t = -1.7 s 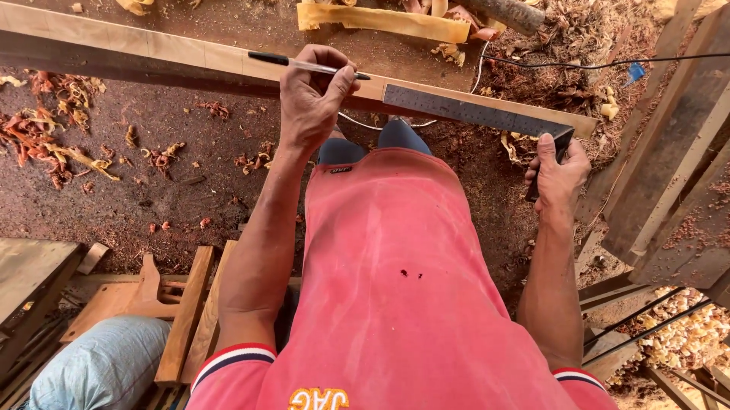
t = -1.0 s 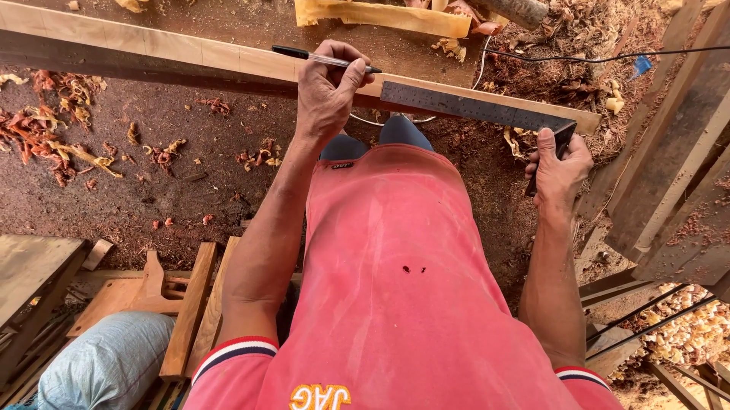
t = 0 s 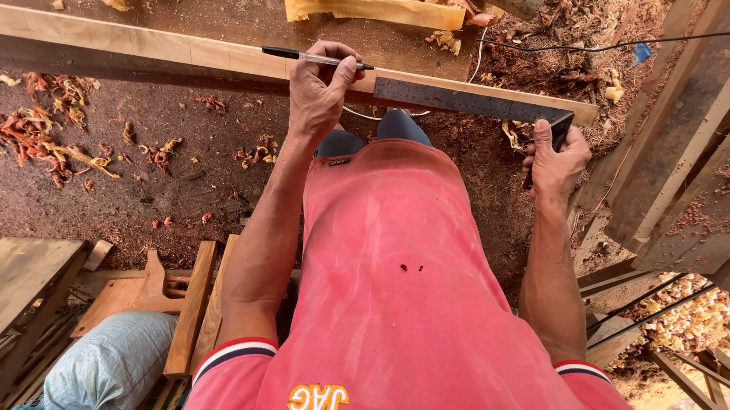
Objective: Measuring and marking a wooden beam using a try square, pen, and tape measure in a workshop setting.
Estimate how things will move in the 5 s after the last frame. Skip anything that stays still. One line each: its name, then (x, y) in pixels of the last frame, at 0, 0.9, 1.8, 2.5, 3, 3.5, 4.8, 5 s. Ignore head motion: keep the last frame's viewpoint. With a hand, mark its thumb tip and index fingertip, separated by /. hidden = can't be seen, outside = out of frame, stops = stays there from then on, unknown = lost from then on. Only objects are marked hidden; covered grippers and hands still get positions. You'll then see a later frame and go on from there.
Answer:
black-capped ballpoint pen: (317, 58) (356, 48) (382, 61) (330, 41) (351, 52) (409, 52) (455, 71) (472, 74)
left hand: (356, 57)/(358, 60) (394, 58)/(395, 57) (403, 72)/(404, 73) (366, 56)/(372, 60) (364, 75)/(377, 78) (447, 69)/(445, 70) (482, 84)/(480, 82) (495, 88)/(493, 86)

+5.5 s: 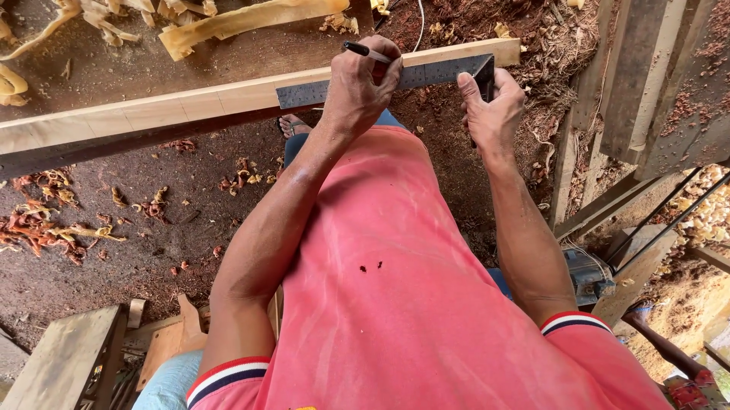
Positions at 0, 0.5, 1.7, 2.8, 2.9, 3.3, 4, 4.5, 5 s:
black-capped ballpoint pen: (373, 55) hidden hidden (296, 170) (299, 158) (308, 140) (320, 208) (337, 185) (362, 150)
metal try square with black handle: (416, 76) (428, 92) (343, 148) (334, 107) (334, 107) (333, 107) (388, 116) stops
left hand: (397, 59)/(397, 62) (343, 134)/(346, 120) (319, 249)/(322, 235) (295, 156)/(295, 144) (294, 146)/(296, 134) (304, 127)/(312, 118) (316, 197)/(324, 187) (336, 170)/(345, 160) (359, 135)/(372, 132)
right hand: (463, 76)/(479, 90) (456, 79)/(469, 82) (379, 71)/(352, 65) (388, 68)/(351, 60) (387, 68)/(351, 59) (383, 70)/(349, 62) (439, 52)/(411, 47) (436, 55)/(409, 50) (441, 50)/(409, 49)

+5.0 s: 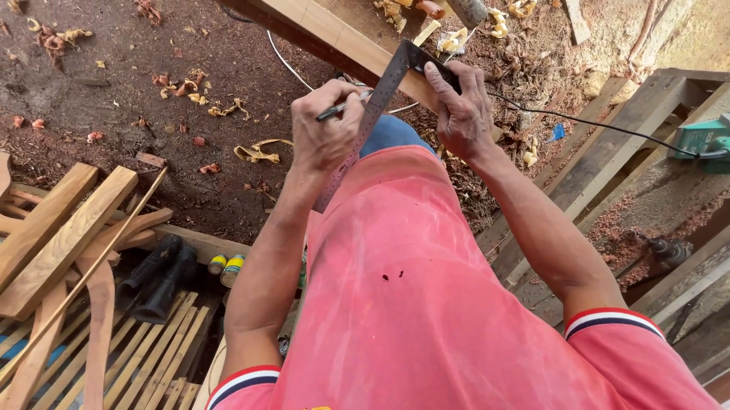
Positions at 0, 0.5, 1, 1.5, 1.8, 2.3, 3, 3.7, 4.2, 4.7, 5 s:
black-capped ballpoint pen: (344, 106) (326, 126) (338, 135) (383, 96) (378, 123) (301, 193) hidden hidden hidden hidden hidden
metal try square with black handle: (374, 106) (400, 119) (401, 125) (401, 124) (401, 124) (333, 159) (257, 202) (216, 224) (161, 209) (48, 161) (17, 142)
left hand: (352, 90)/(363, 98) (335, 116)/(347, 114) (345, 125)/(357, 125) (393, 88)/(403, 86) (391, 111)/(397, 121) (331, 189)/(313, 198) (271, 247)/(267, 255) (236, 237)/(236, 249) (185, 217)/(180, 231) (75, 169)/(69, 184) (46, 156)/(36, 168)
right hand: (448, 91)/(432, 65) (470, 104)/(460, 79) (469, 103)/(459, 82) (469, 104)/(458, 83) (470, 105)/(457, 82) (392, 159)/(376, 137) (326, 172)/(321, 158) (271, 89)/(262, 79) (183, 37)/(165, 14) outside outside

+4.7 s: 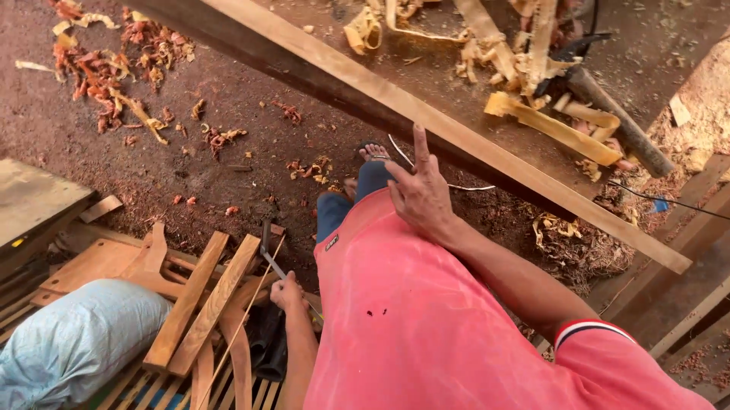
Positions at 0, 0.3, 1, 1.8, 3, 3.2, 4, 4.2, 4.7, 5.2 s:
metal try square with black handle: (275, 265) (253, 250) (143, 203) (128, 204) (121, 182) (122, 181) (57, 171) (16, 147) outside outside
left hand: (291, 271)/(288, 284) (269, 260)/(265, 271) (158, 210)/(150, 221) (135, 207)/(130, 210) (140, 188)/(136, 199) (138, 186)/(133, 197) (78, 171)/(76, 184) (46, 156)/(39, 169) outside outside
right hand: (393, 182)/(387, 164) (360, 156)/(358, 142) (298, 127)/(300, 108) (299, 123)/(312, 111) (199, 78)/(199, 46) (224, 94)/(223, 67) outside outside outside outside

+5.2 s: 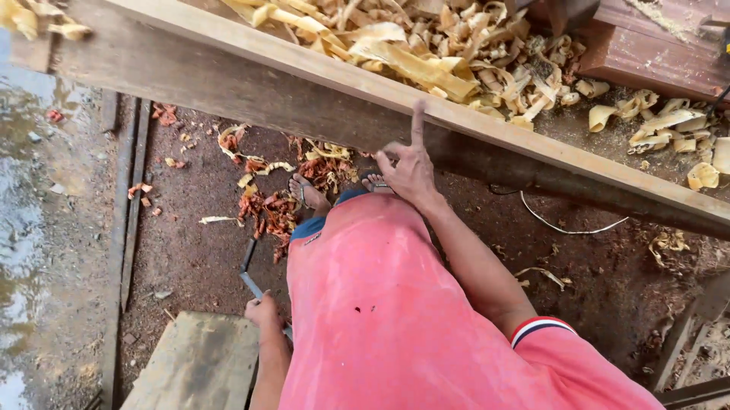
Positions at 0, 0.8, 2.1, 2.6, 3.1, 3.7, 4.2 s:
black-capped ballpoint pen: hidden hidden hidden hidden hidden (589, 141) (660, 151)
metal try square with black handle: (252, 287) (225, 285) (167, 260) (268, 239) (439, 203) (623, 135) (684, 152)
long pale wooden beam: (439, 114) (439, 114) (439, 114) (439, 114) (506, 143) (564, 181) (601, 197)
left hand: (268, 287)/(261, 300) (242, 285)/(236, 295) (216, 248)/(209, 253) unknown
right hand: (380, 155)/(379, 155) (309, 139)/(315, 147) (231, 147)/(234, 155) (531, 173)/(529, 180) (660, 184)/(630, 201) (689, 198)/(682, 214) (664, 214)/(643, 229)

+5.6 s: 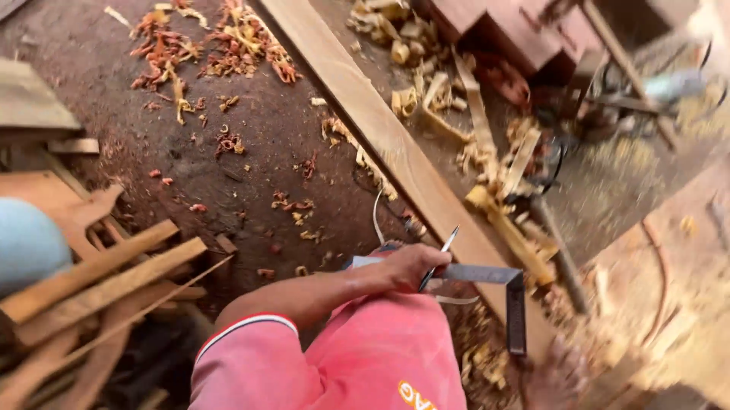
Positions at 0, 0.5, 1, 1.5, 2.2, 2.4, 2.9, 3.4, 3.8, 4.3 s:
black-capped ballpoint pen: (439, 259) (426, 321) (412, 409) (421, 396) (488, 382) (507, 378) (554, 367) outside outside outside
metal try square with black handle: (473, 273) (463, 303) (436, 371) (449, 369) (609, 409) outside (564, 400) (539, 374) (518, 353) (510, 338)
long pale wooden beam: (348, 97) (356, 100) (410, 181) (422, 205) stops
left hand: (434, 282)/(434, 275) (443, 326)/(430, 333) (434, 404)/outside (441, 398)/outside outside outside (558, 394)/(557, 389) outside (512, 326)/(511, 324) (510, 305)/(508, 304)
right hand: (510, 351)/(557, 336) (540, 348)/(559, 329) (524, 387)/(516, 357) (561, 351)/(557, 345) outside/(582, 391) (627, 398)/(625, 382) (563, 408)/(559, 393) outside outside outside

